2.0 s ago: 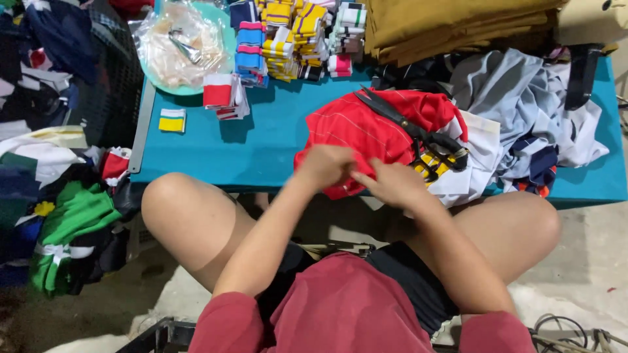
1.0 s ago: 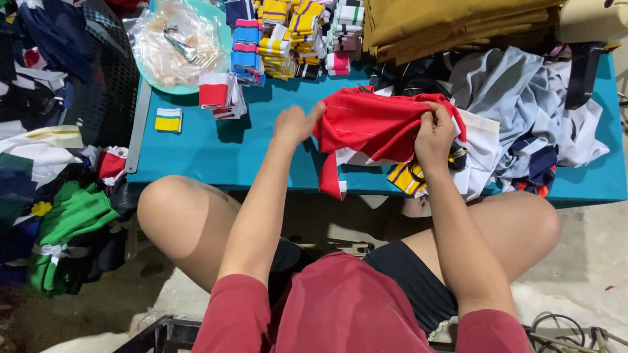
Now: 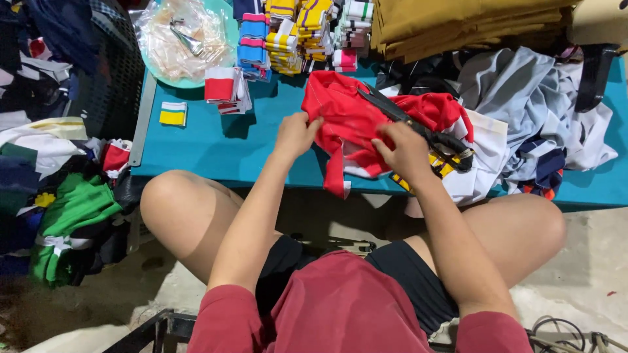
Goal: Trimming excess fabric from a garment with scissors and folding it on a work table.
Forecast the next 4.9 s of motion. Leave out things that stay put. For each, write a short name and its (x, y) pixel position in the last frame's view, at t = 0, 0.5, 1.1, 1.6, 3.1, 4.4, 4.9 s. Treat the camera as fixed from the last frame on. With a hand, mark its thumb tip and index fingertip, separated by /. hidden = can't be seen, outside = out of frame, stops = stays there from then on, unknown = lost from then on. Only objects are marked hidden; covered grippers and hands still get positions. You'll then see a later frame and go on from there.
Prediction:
red pinstriped garment: (365, 126) (368, 128) (371, 135) (374, 132) (378, 130) stops
large black scissors: (416, 127) (410, 121) (423, 139) (446, 122) (314, 160) (373, 123) (403, 104)
left hand: (321, 118)/(313, 132) (315, 113)/(317, 112) (316, 133)/(312, 97) (317, 141)/(312, 110) (315, 118)/(321, 133) (314, 121)/(305, 120) (312, 129)/(308, 126)
right hand: (372, 141)/(377, 125) (417, 140)/(424, 122) (429, 155)/(436, 126) (444, 143)/(452, 126) (318, 200)/(317, 165) (354, 172)/(372, 146) (398, 146)/(417, 120)

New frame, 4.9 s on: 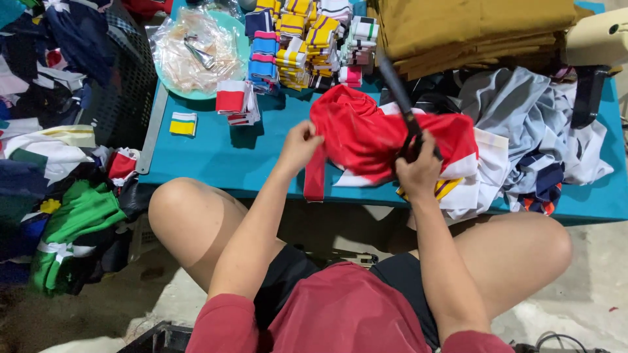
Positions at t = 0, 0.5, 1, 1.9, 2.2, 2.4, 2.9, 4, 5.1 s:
red pinstriped garment: (385, 139) (388, 134) (385, 135) (391, 127) (392, 128) (392, 129) (393, 131) stops
large black scissors: (408, 118) (445, 122) (396, 122) (372, 125) (367, 128) (367, 128) (371, 129) (380, 197) (350, 190)
left hand: (319, 140)/(315, 137) (325, 137)/(336, 112) (324, 154)/(328, 130) (325, 149)/(344, 137) (325, 139)/(342, 124) (325, 144)/(343, 137) (329, 144)/(344, 140) (330, 135)/(338, 119) (339, 154)/(327, 101)
right hand: (403, 157)/(422, 133) (403, 151)/(428, 136) (377, 158)/(404, 134) (368, 164)/(384, 138) (369, 168)/(381, 140) (368, 168)/(381, 140) (372, 169)/(383, 140) (392, 235)/(374, 204) (354, 227)/(345, 201)

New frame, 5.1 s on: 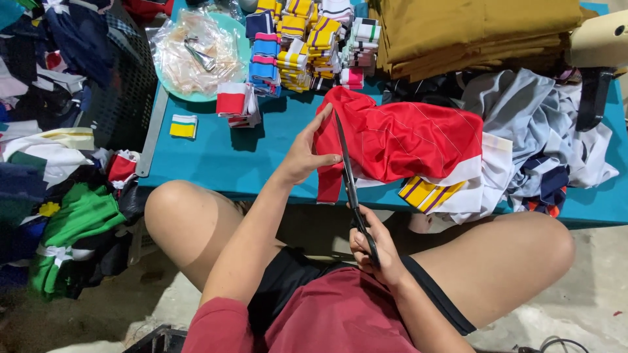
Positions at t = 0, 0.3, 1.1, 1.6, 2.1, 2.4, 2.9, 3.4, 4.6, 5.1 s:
large black scissors: (352, 194) (353, 195) (353, 193) (353, 193) (351, 193) (353, 190) (353, 189) (349, 192) (394, 218) (401, 130)
left hand: (341, 157)/(330, 104) (342, 159)/(331, 104) (345, 158)/(334, 104) (341, 146)/(334, 104) (339, 147)/(334, 108) (346, 153)/(333, 104) (348, 154)/(333, 104) (337, 133)/(329, 98) (311, 131)/(328, 133) (330, 146)/(348, 136)
right hand: (356, 233)/(347, 206) (353, 233)/(347, 206) (352, 233)/(347, 206) (344, 235)/(345, 205) (349, 233)/(346, 206) (349, 230)/(345, 204) (345, 230)/(346, 203) (342, 233)/(344, 205) (395, 265)/(405, 224) (388, 176)/(410, 140)

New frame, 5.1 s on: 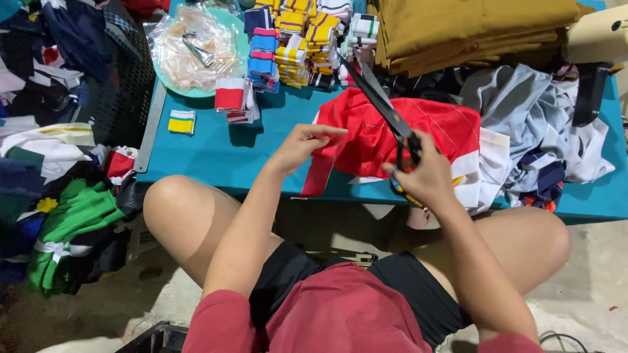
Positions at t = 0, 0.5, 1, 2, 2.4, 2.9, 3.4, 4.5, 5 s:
large black scissors: (398, 126) (444, 100) (443, 123) (426, 161) (382, 200) (374, 207) (372, 204) (378, 205) (368, 213)
left hand: (328, 141)/(346, 131) (313, 129)/(340, 122) (328, 152)/(353, 155) (334, 144)/(352, 130) (335, 139)/(348, 125) (335, 136)/(349, 114) (336, 151)/(348, 142) (326, 138)/(343, 132) (339, 134)/(340, 109)
right hand: (386, 171)/(408, 135) (419, 137)/(444, 115) (414, 143)/(448, 124) (418, 196)/(413, 160) (379, 242)/(371, 198) (389, 247)/(365, 211) (383, 248)/(363, 211) (387, 247)/(373, 215) (387, 261)/(363, 226)

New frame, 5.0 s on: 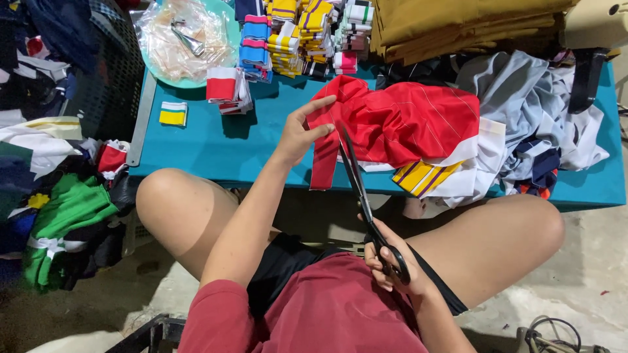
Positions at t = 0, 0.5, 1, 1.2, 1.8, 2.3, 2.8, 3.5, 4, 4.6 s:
large black scissors: (363, 204) (355, 189) (351, 181) (351, 181) (351, 184) (350, 184) (351, 182) (350, 183) (352, 183) (381, 202)
left hand: (333, 124)/(334, 99) (344, 148)/(337, 92) (345, 151)/(335, 90) (345, 153)/(336, 92) (342, 143)/(337, 95) (341, 144)/(336, 94) (345, 149)/(336, 93) (339, 136)/(331, 87) (331, 123)/(329, 96) (307, 120)/(322, 97)
right hand: (383, 251)/(359, 216) (363, 235)/(348, 201) (350, 230)/(344, 196) (349, 231)/(344, 196) (343, 234)/(345, 198) (346, 231)/(344, 197) (345, 230)/(344, 196) (345, 230)/(343, 198) (347, 229)/(344, 198) (374, 240)/(383, 202)

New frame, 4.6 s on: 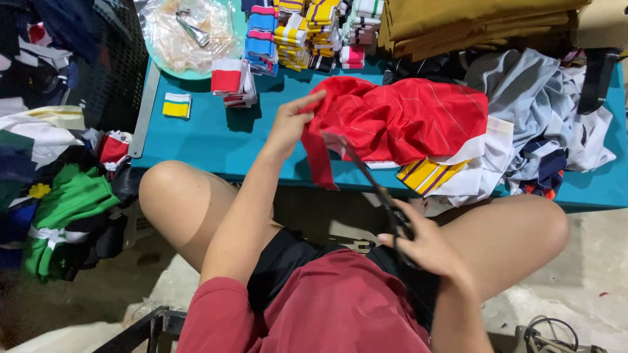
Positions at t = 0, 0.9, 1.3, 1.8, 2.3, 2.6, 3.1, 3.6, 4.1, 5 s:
large black scissors: (386, 198) (393, 95) (478, 94) (459, 94) (411, 112) (394, 108) (376, 190) (364, 187) (357, 180) (362, 180)
left hand: (312, 114)/(329, 91) (328, 115)/(346, 106) (322, 116)/(337, 96) (336, 125)/(342, 102) (341, 136)/(351, 123) (336, 122)/(352, 108) (344, 124)/(346, 91) (350, 140)/(348, 90) (350, 145)/(343, 89) (288, 116)/(299, 84)
right hand: (378, 237)/(387, 199) (380, 137)/(406, 103) (429, 122)/(475, 92) (420, 123)/(464, 103) (386, 144)/(415, 112) (372, 151)/(398, 115) (391, 238)/(379, 202) (377, 231)/(363, 200) (362, 230)/(358, 194) (357, 225)/(361, 192)

